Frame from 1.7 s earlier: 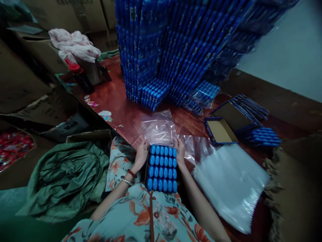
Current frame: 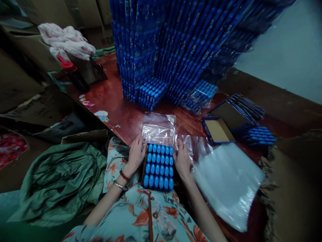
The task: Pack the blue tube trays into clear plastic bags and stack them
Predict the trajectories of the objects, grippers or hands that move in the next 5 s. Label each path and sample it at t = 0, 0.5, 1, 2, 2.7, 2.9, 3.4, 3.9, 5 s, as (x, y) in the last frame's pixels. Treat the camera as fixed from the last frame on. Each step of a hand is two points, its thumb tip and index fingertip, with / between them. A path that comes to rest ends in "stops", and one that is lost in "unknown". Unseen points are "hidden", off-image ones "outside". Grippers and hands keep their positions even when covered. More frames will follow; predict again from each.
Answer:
blue tube tray: (159, 167) (158, 167) (158, 166) (162, 134) (161, 134) (161, 134) (161, 132) (158, 127) (165, 134)
clear plastic bag: (159, 130) (156, 139) (157, 163) (165, 124) (162, 126) (164, 126) (167, 126) (165, 130) (164, 137)
left hand: (146, 144)/(147, 141) (143, 162)/(144, 164) (141, 189)/(139, 195) (154, 106)/(158, 109) (151, 103)/(158, 106) (147, 102)/(155, 106) (149, 106)/(156, 111) (157, 150)/(166, 150) (147, 149)/(149, 147)
right hand: (175, 149)/(176, 140) (181, 168)/(176, 167) (178, 196)/(179, 203) (206, 101)/(199, 109) (183, 81)/(175, 81) unknown

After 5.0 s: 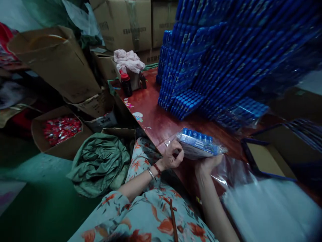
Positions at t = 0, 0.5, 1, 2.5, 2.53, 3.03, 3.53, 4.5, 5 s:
blue tube tray: (198, 144) (186, 158) (182, 166) (268, 96) stops
clear plastic bag: (197, 146) (188, 159) (182, 168) (268, 99) stops
shallow blue cardboard box: (267, 160) (267, 160) (267, 160) (267, 160) (267, 160) (267, 160) (238, 145) (191, 142) (191, 142)
blue tube tray: (188, 101) (188, 101) (188, 101) (188, 101) (188, 101) (188, 101) (188, 101) (189, 107) (194, 141)
left hand: (181, 151)/(183, 150) (172, 138)/(176, 142) (168, 146)/(171, 144) (165, 151)/(171, 144) (165, 151)/(171, 144) (169, 148)/(172, 145) (175, 124)/(171, 118) (179, 108)/(174, 107) (186, 140)/(182, 133)
right hand: (220, 149)/(213, 150) (211, 153)/(204, 159) (205, 157)/(199, 155) (251, 104)/(249, 101) (234, 106)/(231, 104) (210, 125)/(210, 123) (242, 157)/(235, 155) (205, 102)/(206, 104) (211, 136)/(211, 136)

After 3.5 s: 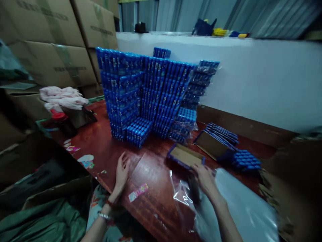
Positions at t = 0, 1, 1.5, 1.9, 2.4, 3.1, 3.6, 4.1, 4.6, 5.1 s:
shallow blue cardboard box: (186, 158) (150, 173) (150, 173) (151, 192) (154, 209) (154, 223) stops
blue tube tray: (139, 128) (140, 136) (153, 171) (154, 172) (155, 187) (155, 193) stops
clear plastic bag: (185, 191) (185, 191) (185, 191) (185, 191) (185, 191) (191, 188) (197, 184) (192, 189) (171, 176) (152, 154)
left hand: (129, 159)/(125, 153) (130, 141)/(126, 139) (143, 175)/(139, 167) (147, 172)/(145, 164) (148, 169)/(143, 158) (152, 166)/(153, 170) (172, 186)/(184, 179) (181, 179)/(183, 180) (164, 168)/(161, 169) (135, 147)/(134, 149)
right hand: (191, 170)/(187, 169) (151, 128)/(153, 129) (164, 160)/(165, 159) (166, 165)/(169, 158) (166, 165)/(170, 154) (176, 196)/(179, 192) (192, 187)/(193, 197) (189, 181)/(183, 178) (189, 168)/(186, 168) (170, 156)/(171, 151)

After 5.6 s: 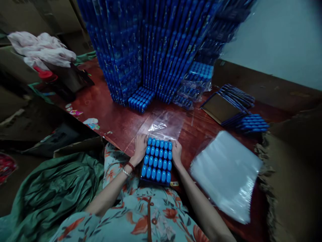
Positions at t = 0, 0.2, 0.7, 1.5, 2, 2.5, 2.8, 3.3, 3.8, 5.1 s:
shallow blue cardboard box: (155, 182) hidden hidden hidden hidden hidden hidden (155, 152) (141, 157) (131, 154)
blue tube tray: (157, 161) (157, 174) (158, 174) (157, 170) (157, 169) (157, 169) (157, 166) (154, 147) (142, 146) (129, 145)
clear plastic bag: (162, 129) (162, 135) (159, 132) (161, 134) (157, 139) (157, 165) (157, 162) (160, 143) (145, 132) (129, 135)
left hand: (147, 139)/(149, 140) (144, 147)/(147, 149) (143, 149)/(145, 150) (147, 145)/(146, 147) (142, 167)/(148, 168) unknown
right hand: (172, 139)/(169, 144) (173, 148)/(169, 150) (170, 145)/(167, 147) (174, 150)/(172, 142) (178, 166)/(176, 169) (180, 210)/(174, 196) (174, 188)/(171, 185) (195, 134)/(194, 137) (192, 105)/(197, 105) (185, 157)/(178, 148)

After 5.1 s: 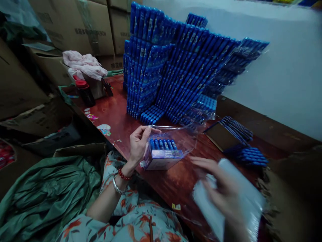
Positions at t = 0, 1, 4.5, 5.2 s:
blue tube tray: (164, 152) (165, 153) (216, 93) (216, 93)
clear plastic bag: (171, 144) (169, 152) (217, 95) (217, 95)
left hand: (151, 126)/(156, 131) (171, 184)/(174, 187) (152, 129)/(148, 125) (154, 119)/(144, 120)
right hand: (197, 174)/(191, 164) (192, 142)/(189, 144) (196, 128)/(196, 129) (227, 135)/(223, 128)

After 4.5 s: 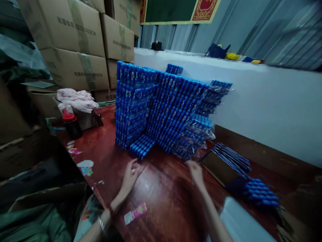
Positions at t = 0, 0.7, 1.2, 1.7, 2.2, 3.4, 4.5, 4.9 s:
blue tube tray: (142, 146) (145, 147) (150, 164) (142, 216) hidden (143, 230) (146, 225) (146, 225)
shallow blue cardboard box: (219, 168) (217, 165) (220, 173) (173, 193) (159, 197) outside outside outside
blue cardboard box with open lid: hidden (221, 172) (216, 186) (225, 183) stops
left hand: (140, 165)/(137, 159) (144, 150)/(134, 151) (148, 168)/(138, 164) (133, 224)/(123, 210) unknown
right hand: (189, 161)/(188, 161) (223, 167)/(218, 157) (239, 168)/(235, 165) (191, 189)/(185, 183) (174, 199)/(171, 182) (164, 229)/(158, 221) outside outside

